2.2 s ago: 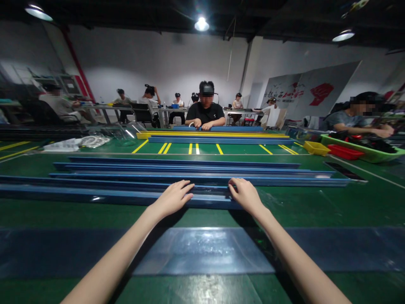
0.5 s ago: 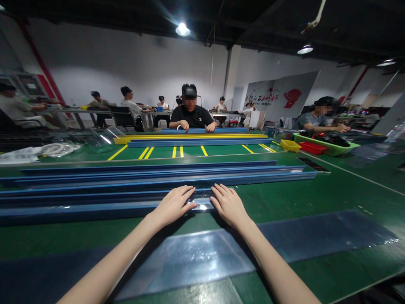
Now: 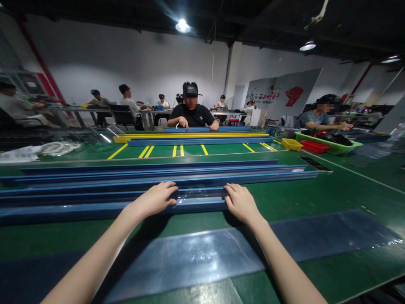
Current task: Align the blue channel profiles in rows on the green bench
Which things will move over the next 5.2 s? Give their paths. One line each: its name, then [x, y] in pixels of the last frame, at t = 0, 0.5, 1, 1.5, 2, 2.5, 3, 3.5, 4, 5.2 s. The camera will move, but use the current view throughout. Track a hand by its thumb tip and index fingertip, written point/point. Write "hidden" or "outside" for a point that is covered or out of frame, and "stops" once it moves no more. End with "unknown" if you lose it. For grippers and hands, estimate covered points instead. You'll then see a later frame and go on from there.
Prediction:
long blue channel profile: [98, 207] [100, 206] [95, 207] [102, 206] [105, 205] stops
left hand: [175, 199]/[179, 189] [196, 206]/[198, 192] [210, 213]/[210, 200] [207, 209]/[210, 201] [203, 205]/[204, 198] [203, 206]/[204, 200] stops
right hand: [228, 195]/[223, 188] [217, 195]/[215, 187] [239, 180]/[243, 192] [236, 190]/[240, 198] [235, 191]/[237, 195] [236, 192]/[238, 198] [235, 194]/[239, 200] stops

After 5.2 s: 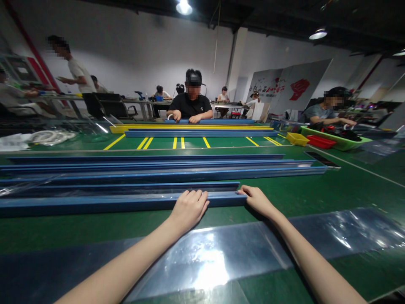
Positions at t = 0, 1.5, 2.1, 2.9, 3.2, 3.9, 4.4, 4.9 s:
long blue channel profile: [100, 199] [99, 199] [100, 199] [90, 199] [92, 199] [93, 199] [105, 198] [121, 197]
left hand: [208, 201]/[206, 196] [208, 201]/[200, 201] [208, 201]/[200, 200] [208, 201]/[199, 199] [207, 201]/[199, 200] [207, 202]/[202, 197] [207, 203]/[201, 195] [206, 201]/[198, 198]
right hand: [239, 191]/[242, 198] [244, 192]/[238, 193] [253, 190]/[244, 190] [222, 187]/[224, 195] [210, 185]/[214, 196] [214, 185]/[217, 194] [234, 184]/[238, 194] [247, 183]/[251, 193]

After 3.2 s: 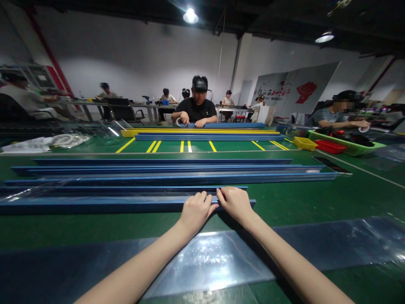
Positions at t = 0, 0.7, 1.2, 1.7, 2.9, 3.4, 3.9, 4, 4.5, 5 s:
long blue channel profile: [110, 200] [110, 200] [121, 199] [136, 199] [138, 200] [139, 200] [139, 200] [138, 200] [136, 200] [135, 201]
left hand: [216, 205]/[208, 203] [216, 206]/[211, 201] [216, 206]/[209, 199] [214, 205]/[207, 202] [215, 205]/[206, 205] [206, 210]/[207, 201] [197, 207]/[199, 198] [197, 207]/[199, 199] [196, 206]/[195, 202] [195, 206]/[193, 204]
right hand: [218, 189]/[222, 200] [223, 189]/[225, 198] [242, 188]/[246, 199] [255, 188]/[259, 199] stops

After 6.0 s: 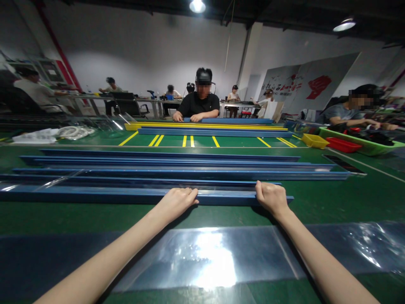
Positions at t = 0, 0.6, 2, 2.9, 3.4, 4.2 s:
right hand: [257, 182]/[260, 193] [257, 182]/[260, 193] [257, 182]/[260, 193] [256, 183]/[259, 194] [255, 183]/[259, 194] [233, 183]/[238, 193]

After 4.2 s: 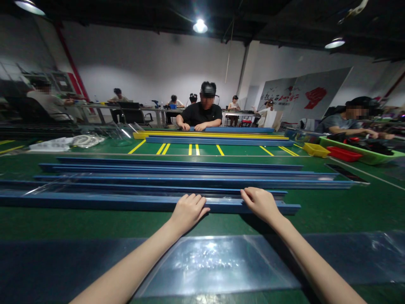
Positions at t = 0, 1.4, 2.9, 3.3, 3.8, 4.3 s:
long blue channel profile: [142, 200] [152, 198] [161, 199] stops
left hand: [209, 208]/[202, 206] [207, 205]/[208, 196] [208, 205]/[197, 205] [208, 205]/[197, 206] [208, 206]/[199, 202] [208, 205]/[197, 203]
right hand: [241, 191]/[246, 201] [248, 189]/[250, 198] [244, 195]/[248, 203] [243, 195]/[247, 202] [238, 205]/[248, 205] [238, 204]/[249, 204]

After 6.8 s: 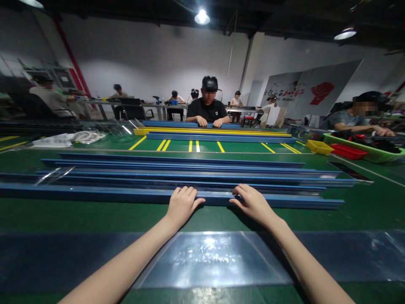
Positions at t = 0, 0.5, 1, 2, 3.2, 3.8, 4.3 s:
long blue channel profile: [173, 193] [177, 193] [182, 193] [188, 193] [193, 193] [194, 193] [199, 194]
right hand: [232, 199]/[234, 198] [233, 197]/[233, 199] [242, 196]/[242, 198] [256, 197]/[255, 198] [237, 200]/[241, 199] [227, 197]/[229, 200] [234, 197]/[236, 200]

